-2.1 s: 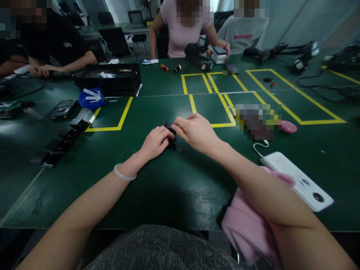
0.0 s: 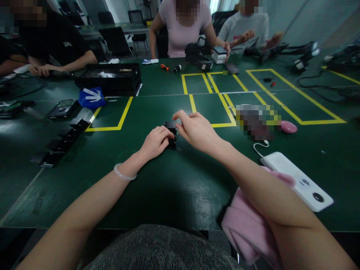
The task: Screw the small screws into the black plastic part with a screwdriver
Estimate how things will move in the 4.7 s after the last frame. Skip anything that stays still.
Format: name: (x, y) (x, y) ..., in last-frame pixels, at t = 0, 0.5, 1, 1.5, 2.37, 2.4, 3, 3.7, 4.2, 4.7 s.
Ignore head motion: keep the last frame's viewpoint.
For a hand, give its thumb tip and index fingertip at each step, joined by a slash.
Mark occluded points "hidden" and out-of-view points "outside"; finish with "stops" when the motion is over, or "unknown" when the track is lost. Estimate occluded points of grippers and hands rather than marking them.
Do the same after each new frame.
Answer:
right hand: (176, 123)/(173, 119) (176, 123)/(172, 121) (174, 124)/(174, 124) (172, 125)/(175, 127) (173, 125)/(174, 125) (172, 125)/(175, 126) (176, 123)/(172, 122) (174, 125)/(174, 127) (175, 124)/(173, 125) (176, 124)/(172, 123)

